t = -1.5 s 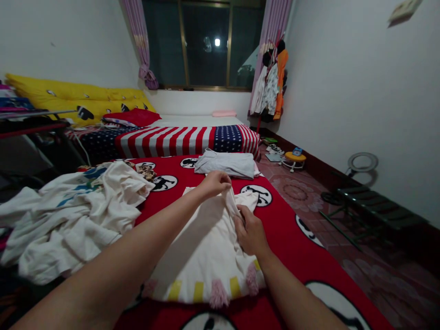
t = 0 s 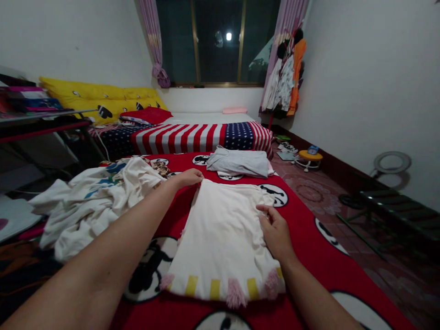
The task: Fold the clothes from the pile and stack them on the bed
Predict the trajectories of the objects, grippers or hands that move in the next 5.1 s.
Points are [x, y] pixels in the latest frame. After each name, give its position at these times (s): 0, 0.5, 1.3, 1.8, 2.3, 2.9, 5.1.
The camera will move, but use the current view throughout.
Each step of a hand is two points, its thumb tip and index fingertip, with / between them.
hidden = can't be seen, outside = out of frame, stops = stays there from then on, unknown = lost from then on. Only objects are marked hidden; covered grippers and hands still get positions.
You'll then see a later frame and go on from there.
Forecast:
white shirt with yellow print and pink tassels: [224, 238] [225, 238] [230, 229] [233, 230] [235, 224] [233, 234] [239, 161]
left hand: [205, 183]/[203, 185] [212, 198]/[214, 187] [203, 194]/[208, 186] [225, 216]/[225, 198] [205, 259]/[211, 230] [180, 292]/[182, 298] [187, 207]/[193, 206]
right hand: [261, 216]/[257, 208] [257, 214]/[259, 199] [254, 212]/[253, 191] [245, 216]/[242, 200] [272, 237]/[275, 247] [289, 306]/[286, 293] [269, 167]/[275, 161]

